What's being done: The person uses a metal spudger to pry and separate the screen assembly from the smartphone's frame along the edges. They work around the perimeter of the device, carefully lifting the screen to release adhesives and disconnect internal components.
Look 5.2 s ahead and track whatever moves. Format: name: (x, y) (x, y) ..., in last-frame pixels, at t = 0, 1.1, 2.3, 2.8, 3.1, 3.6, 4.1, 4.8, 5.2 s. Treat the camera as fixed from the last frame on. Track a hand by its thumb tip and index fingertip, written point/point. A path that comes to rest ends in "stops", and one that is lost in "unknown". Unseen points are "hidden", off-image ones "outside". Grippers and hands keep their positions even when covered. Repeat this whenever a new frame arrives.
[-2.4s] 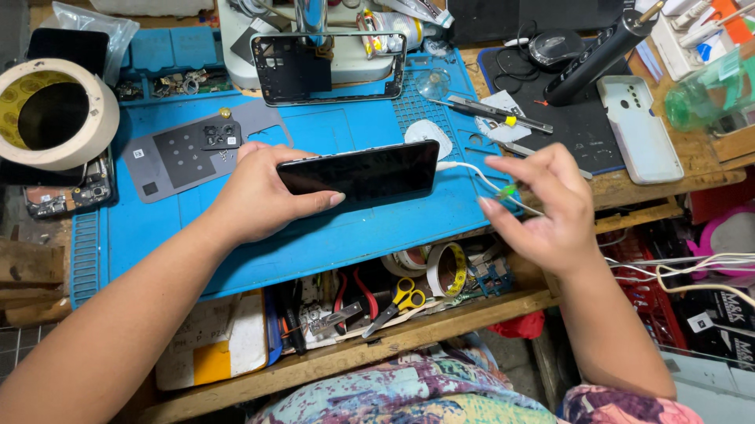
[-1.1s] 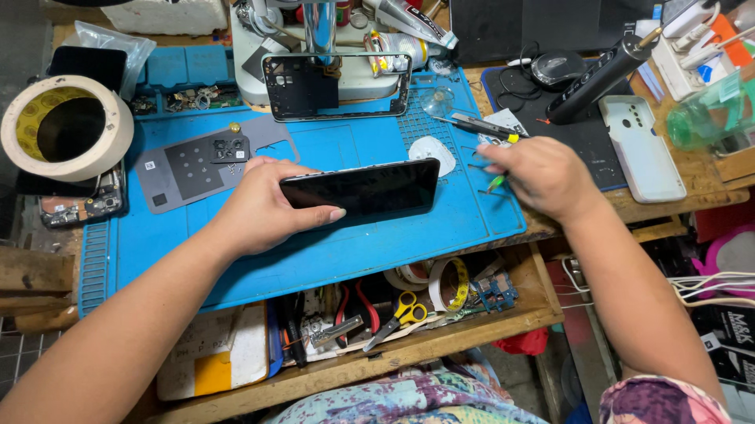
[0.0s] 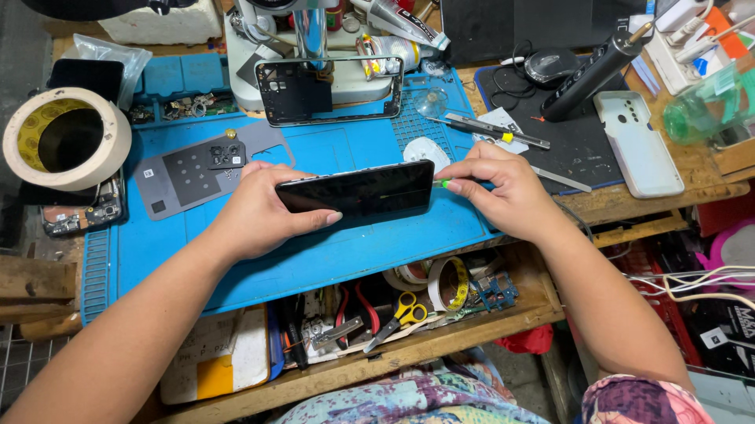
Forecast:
black cable with green connector: (446, 184) (434, 185) (442, 184) (461, 177) (467, 176) (472, 175) (471, 176) (457, 178) (436, 181)
right hand: (451, 187)/(443, 178) (451, 195)/(457, 173) (453, 189)/(460, 178) (454, 189)/(462, 177) (456, 189)/(463, 177) (456, 189)/(464, 176) (456, 189)/(463, 175) (452, 187)/(458, 174) (449, 186)/(455, 175)

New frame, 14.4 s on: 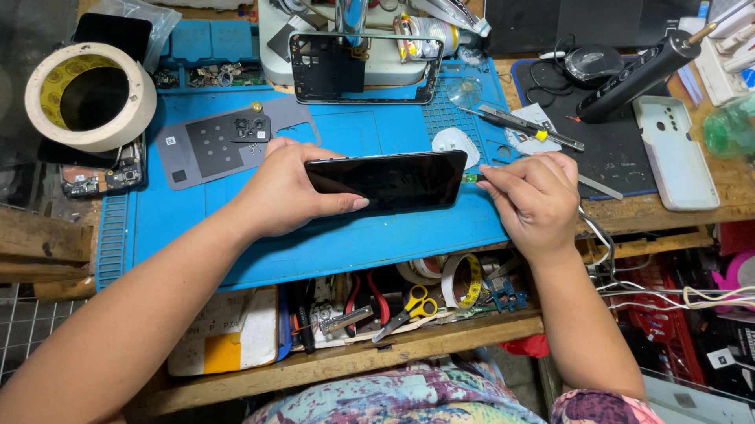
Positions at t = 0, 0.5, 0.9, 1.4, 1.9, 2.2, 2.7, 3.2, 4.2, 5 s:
black cable with green connector: (472, 178) (471, 179) (472, 178) (471, 177) (473, 176) (478, 175) (484, 174) (486, 172) (474, 172) (471, 172)

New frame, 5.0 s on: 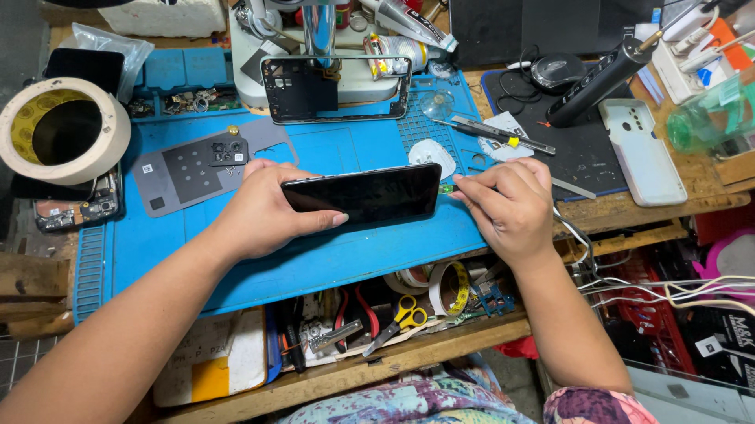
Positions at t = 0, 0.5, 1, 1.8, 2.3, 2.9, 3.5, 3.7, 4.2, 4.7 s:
black smartphone: (363, 197) (364, 197) (363, 197) (362, 196) (363, 198) (365, 197) (368, 201) (373, 206) (374, 214) (375, 216)
thin metal spudger: (566, 186) (566, 186) (566, 186) (566, 186) (566, 186) (527, 170) (503, 144) (436, 173) (397, 197) (401, 201)
left hand: (338, 227)/(327, 195) (339, 226)/(328, 195) (338, 227)/(327, 197) (337, 228)/(327, 198) (337, 228)/(327, 198) (340, 226)/(327, 195) (342, 230)/(333, 199) (345, 234)/(343, 202) (347, 238)/(356, 211) (348, 239)/(356, 212)
right hand: (453, 194)/(457, 182) (444, 199)/(450, 178) (450, 196)/(453, 179) (451, 198)/(457, 178) (452, 203)/(457, 179) (538, 173)/(537, 160) (524, 158)/(508, 136) (481, 185)/(449, 165) (439, 211)/(404, 194) (444, 211)/(410, 196)

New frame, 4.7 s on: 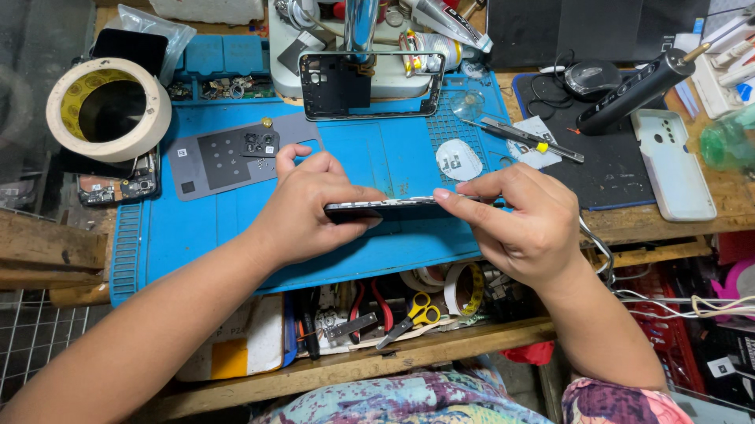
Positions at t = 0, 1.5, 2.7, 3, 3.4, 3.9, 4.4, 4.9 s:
thin metal spudger: (429, 197) (422, 189) (420, 187) stops
right hand: (472, 209)/(440, 192) (466, 192)/(427, 186) (466, 188)/(427, 182) (466, 188)/(426, 183) (464, 187)/(425, 181) stops

